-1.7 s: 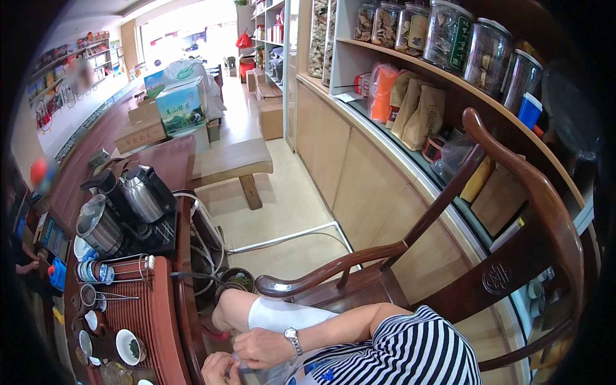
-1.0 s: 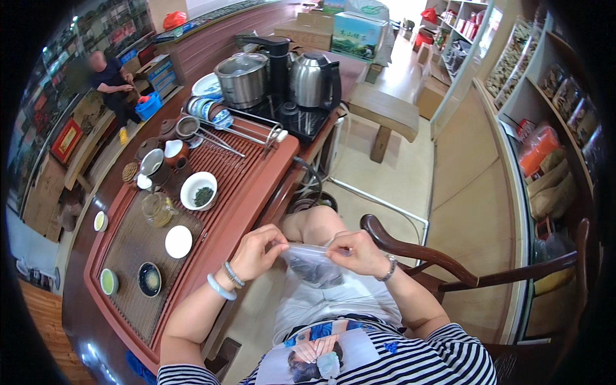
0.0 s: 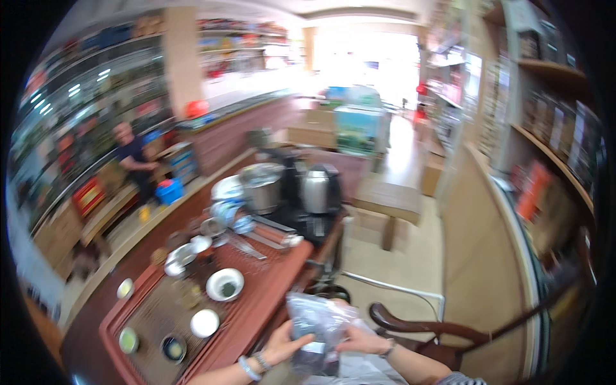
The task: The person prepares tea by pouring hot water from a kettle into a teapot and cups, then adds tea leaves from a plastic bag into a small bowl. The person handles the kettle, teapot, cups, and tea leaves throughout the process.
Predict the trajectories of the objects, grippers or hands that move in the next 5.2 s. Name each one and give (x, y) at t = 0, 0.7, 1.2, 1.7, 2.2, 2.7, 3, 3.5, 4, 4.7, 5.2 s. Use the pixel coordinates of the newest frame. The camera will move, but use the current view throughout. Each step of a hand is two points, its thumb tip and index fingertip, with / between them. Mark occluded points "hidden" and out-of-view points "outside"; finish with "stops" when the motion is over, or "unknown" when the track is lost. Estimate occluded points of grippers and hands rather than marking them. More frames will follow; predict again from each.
clear plastic bag of tea leaves: (316, 332) (519, 254) (546, 239) (577, 234) hidden hidden hidden hidden hidden hidden hidden
small glass pitcher of tea: (189, 292) (189, 292) (189, 292) (189, 292) (189, 292) (189, 292) (189, 292) (189, 292) (189, 292) (170, 297) (160, 313)
left hand: (313, 338)/(308, 324) (305, 353)/(311, 341) (302, 355)/(306, 344) (301, 357)/(304, 350) (311, 352)/(317, 344) (314, 369)/(316, 360) (295, 380)/(293, 366) (206, 327)/(188, 316) (190, 305)/(162, 289) (161, 304)/(165, 313) (154, 321)/(150, 326)
right hand: (331, 351)/(327, 331) (515, 264)/(514, 262) (542, 236)/(544, 235) (581, 230)/(579, 247) (584, 240)/(585, 256) (531, 208)/(541, 205) (396, 221)/(398, 211) (382, 286)/(382, 286) (383, 297)/(385, 297) (382, 298)/(385, 305) (380, 299)/(382, 303)

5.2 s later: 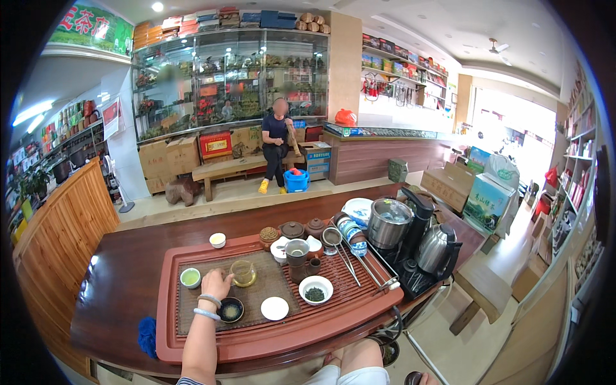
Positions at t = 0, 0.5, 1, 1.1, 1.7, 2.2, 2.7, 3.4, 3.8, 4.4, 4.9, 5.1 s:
steel kettle with black handle: (437, 249) (437, 249) (439, 248) (435, 247) (441, 263) (428, 291) (387, 300) (373, 297) (379, 294) (379, 292) stops
white porcelain gaiwan lid: (274, 308) (274, 308) (274, 308) (274, 308) (275, 298) (271, 282) (261, 275) (264, 270) (267, 273) stops
left hand: (231, 276)/(224, 276) (272, 305)/(262, 295) (269, 309)/(260, 303) (268, 310)/(260, 304) (274, 291)/(270, 294) (266, 270)/(282, 279) (249, 269)/(264, 267) (258, 271)/(267, 271) stops
right hand: (424, 374)/(421, 378) (432, 345)/(439, 339) (449, 246)/(453, 259) (445, 245)/(447, 257) (458, 257)/(458, 271) (462, 285)/(464, 297) (432, 292)/(435, 300) (400, 291)/(407, 292) (406, 287)/(415, 290) (406, 284)/(415, 286) (408, 285)/(415, 285) (410, 280)/(420, 283)

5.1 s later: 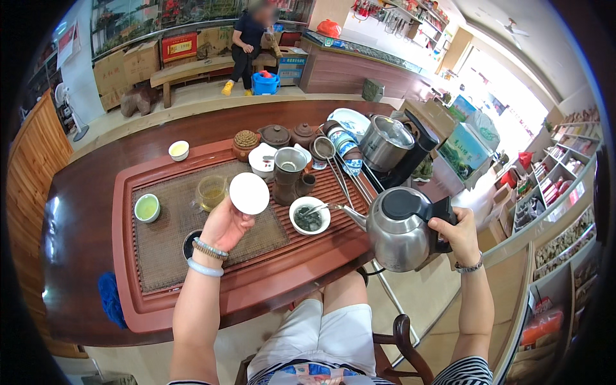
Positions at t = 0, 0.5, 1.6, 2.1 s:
steel kettle with black handle: (402, 229) (411, 235) (433, 190) (435, 190)
white porcelain gaiwan lid: (249, 193) (282, 215) (311, 216) (311, 216)
left hand: (234, 190)/(247, 189) (269, 207)/(278, 209) (220, 178)/(211, 178) (233, 179)/(225, 179)
right hand: (428, 221)/(435, 225) (458, 234)/(451, 253) (449, 188)/(442, 202) (444, 229)/(448, 227)

